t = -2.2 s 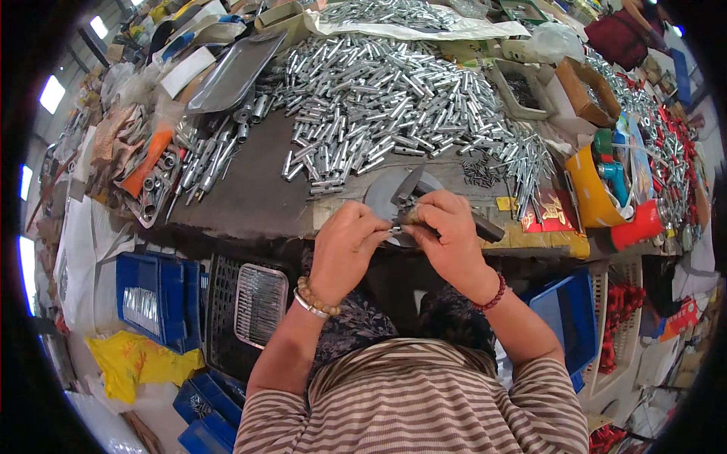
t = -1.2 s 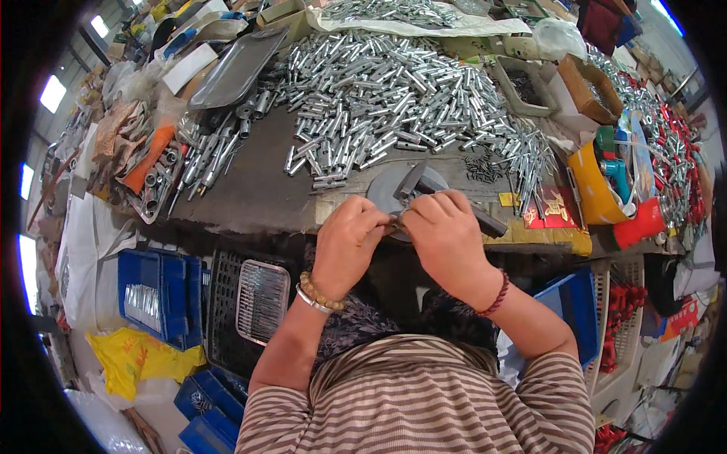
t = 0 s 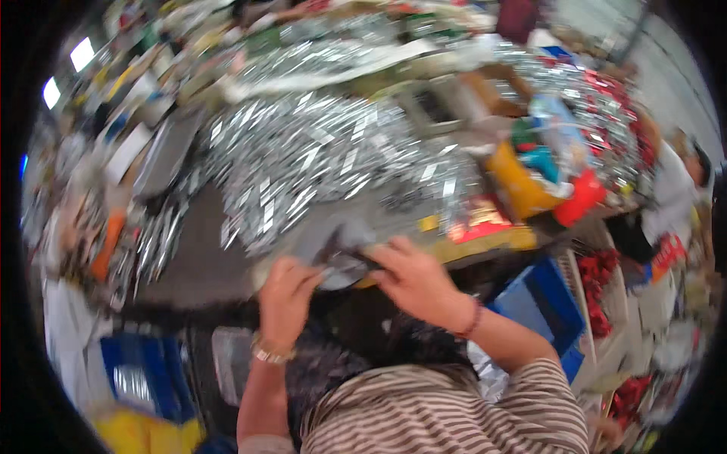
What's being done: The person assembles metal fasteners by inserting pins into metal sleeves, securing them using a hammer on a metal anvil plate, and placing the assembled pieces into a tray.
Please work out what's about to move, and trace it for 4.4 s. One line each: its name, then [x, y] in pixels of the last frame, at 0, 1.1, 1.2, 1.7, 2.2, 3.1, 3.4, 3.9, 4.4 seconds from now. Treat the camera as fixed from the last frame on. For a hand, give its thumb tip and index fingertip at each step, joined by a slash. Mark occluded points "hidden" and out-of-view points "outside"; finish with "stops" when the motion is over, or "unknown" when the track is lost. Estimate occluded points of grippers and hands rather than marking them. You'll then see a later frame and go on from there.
dark-handled hammer: [361, 253] [360, 237] stops
silver sleeve with hinged rod: [328, 270] [324, 292] [320, 294] [255, 365] hidden hidden hidden hidden hidden
silver metal sleeve: [264, 249] [264, 249] [264, 249] [264, 249] [264, 249] [254, 253] [257, 257] [289, 271] [316, 275]
left hand: [316, 280]/[315, 275] [314, 294]/[294, 272] [318, 298]/[296, 275] [247, 354]/[237, 353] [225, 365]/[224, 365] [256, 260]/[245, 253] [266, 262]/[258, 255] [302, 273]/[300, 260] [316, 279]/[312, 269]
right hand: [383, 274]/[369, 255] [349, 329]/[346, 317] [346, 332]/[342, 318] [381, 264]/[373, 248] [376, 264]/[368, 250] [385, 298]/[384, 289] [429, 241]/[430, 227] [434, 217]/[437, 193] [370, 273]/[368, 262]

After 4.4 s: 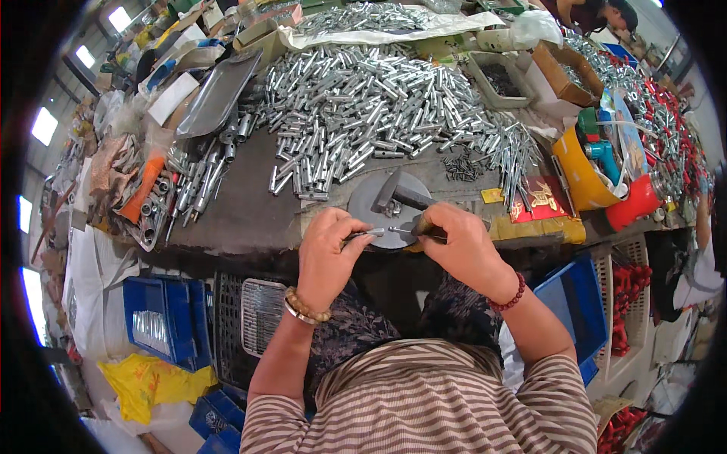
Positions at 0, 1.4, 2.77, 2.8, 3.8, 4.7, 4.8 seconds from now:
dark-handled hammer: [418, 201] [418, 201] [418, 201] [418, 201] [424, 207] [419, 220] [427, 217]
right hand: [424, 238]/[423, 227] [453, 180]/[454, 173] [400, 231]/[390, 217] [399, 231]/[388, 217] [430, 221]/[420, 200] [452, 243]/[438, 231] [457, 247]/[443, 236]

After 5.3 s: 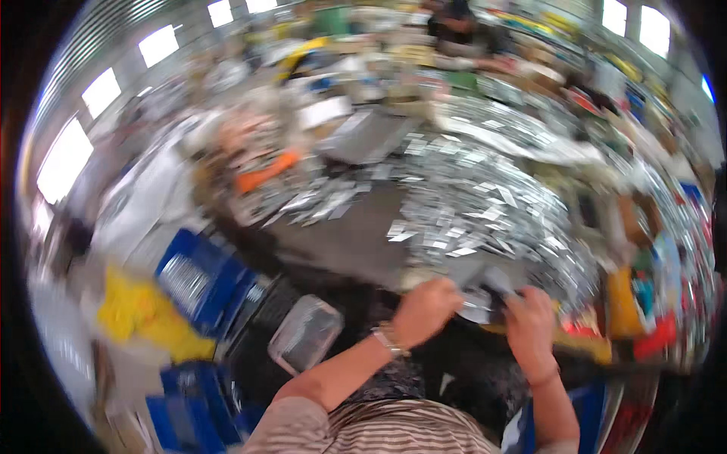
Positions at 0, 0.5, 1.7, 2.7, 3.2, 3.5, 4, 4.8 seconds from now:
dark-handled hammer: [507, 294] [511, 312] [507, 292] stops
silver metal sleeve: hidden hidden [480, 299] [404, 296] [365, 306] [357, 309] [342, 321] hidden
thin silver rod: [477, 303] hidden [483, 329] [411, 333] [376, 337] [368, 338] [358, 346] hidden
left hand: [460, 306]/[458, 302] [489, 305]/[483, 298] [480, 310]/[474, 287] [407, 308]/[397, 290] [366, 314]/[359, 301] [359, 316]/[351, 306] [344, 329]/[337, 319] [307, 320]/[298, 316]
right hand: [509, 316]/[510, 305] [512, 324]/[517, 314] [487, 349]/[485, 335] [502, 318]/[503, 308] [508, 312]/[507, 299] [514, 312]/[511, 308] [520, 311]/[514, 316] [527, 312]/[518, 321]

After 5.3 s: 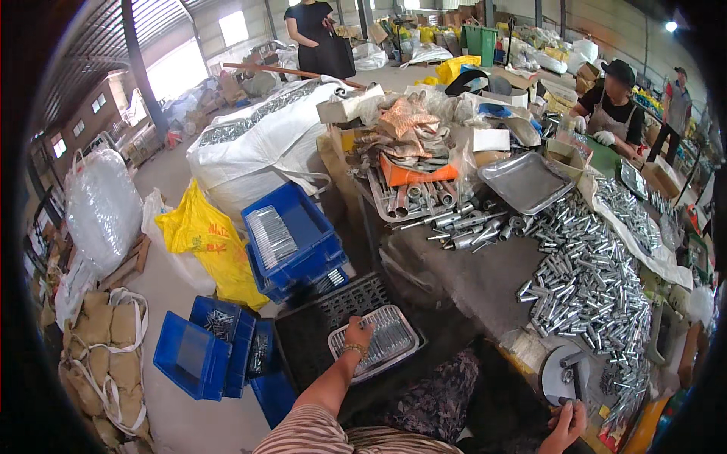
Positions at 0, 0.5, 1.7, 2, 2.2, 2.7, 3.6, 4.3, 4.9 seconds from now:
silver metal sleeve: hidden hidden [517, 290] [517, 290] [526, 290] [527, 294] [518, 320] [505, 313] [494, 308]
left hand: [372, 325]/[360, 319] [377, 312]/[372, 308] [481, 311]/[485, 301] [507, 296]/[513, 282] [525, 301]/[531, 282] [520, 298]/[528, 282] [513, 316]/[521, 311] [509, 334]/[512, 321] [494, 314]/[494, 310]
right hand: [570, 403]/[564, 403] [569, 400]/[565, 396] [555, 399]/[549, 406] [553, 399]/[553, 407] [554, 405]/[553, 411] [560, 398]/[554, 407] [561, 401]/[556, 407] [552, 404]/[553, 406] [610, 431]/[617, 429]

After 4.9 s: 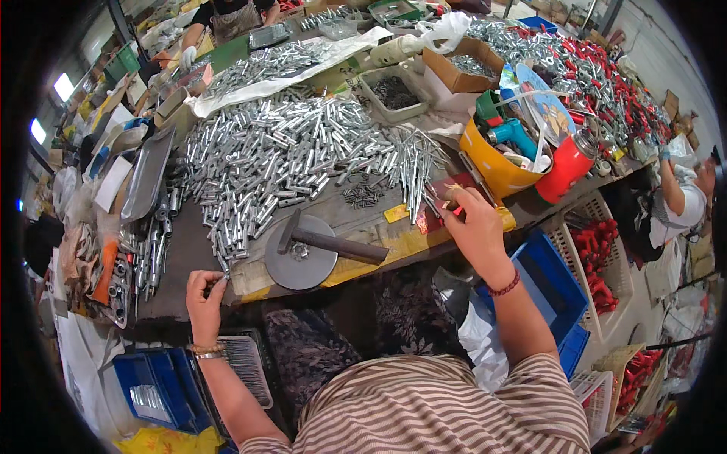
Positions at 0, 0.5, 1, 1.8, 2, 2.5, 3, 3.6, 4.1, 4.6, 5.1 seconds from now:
silver metal sleeve: [222, 277] [218, 283] [225, 277] [292, 277] [295, 274] [298, 275] [299, 279] [306, 279] [304, 272] stops
thin silver rod: hidden hidden hidden [313, 269] [312, 267] [311, 270] [326, 270] [329, 271] [327, 267] [326, 270] [311, 271]
left hand: [222, 283]/[219, 281] [220, 286]/[217, 283] [231, 285]/[228, 279] [290, 281]/[285, 272] [290, 278]/[286, 271] [291, 280]/[289, 271] [291, 282]/[291, 274] [299, 284]/[296, 276] [298, 281]/[295, 274] stops
right hand: [442, 210]/[446, 201] [429, 211]/[425, 205] [415, 212]/[411, 207] [334, 271]/[330, 265] [335, 271]/[329, 264] [335, 273]/[324, 267] [353, 247]/[351, 240] [381, 213]/[382, 207] [365, 213]/[367, 207] [347, 216]/[347, 220] [317, 267]/[317, 257]

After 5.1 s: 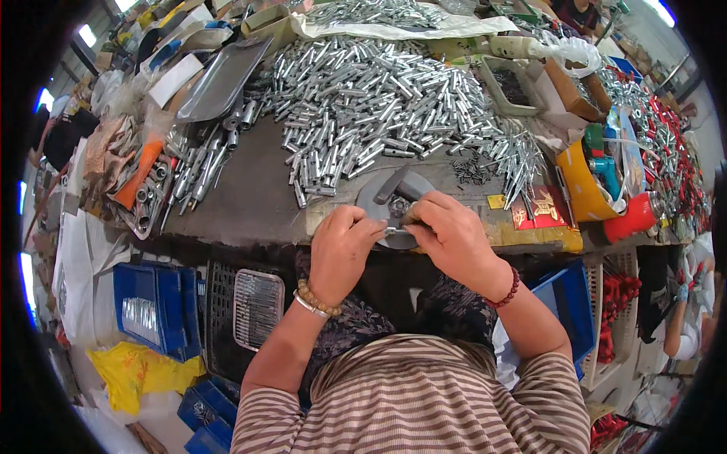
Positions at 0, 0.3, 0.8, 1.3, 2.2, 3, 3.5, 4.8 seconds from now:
dark-handled hammer: [423, 196] [423, 196] [423, 196] [423, 196] [424, 200] [439, 229] [435, 209] [430, 198]
thin silver rod: [402, 232] [397, 229] hidden hidden [407, 228] [412, 230] hidden [398, 263]
left hand: [378, 236]/[378, 225] [380, 236]/[379, 226] [371, 237]/[373, 233] [374, 234]/[377, 226] [375, 231]/[375, 224] [374, 236]/[377, 226] [371, 230]/[370, 226] [372, 247]/[356, 220]
right hand: [413, 229]/[418, 219] [407, 230]/[407, 222] [407, 240]/[397, 231] [403, 234]/[399, 227] [438, 216]/[437, 202] [462, 250]/[449, 238] [449, 226]/[445, 204] [405, 285]/[406, 275]

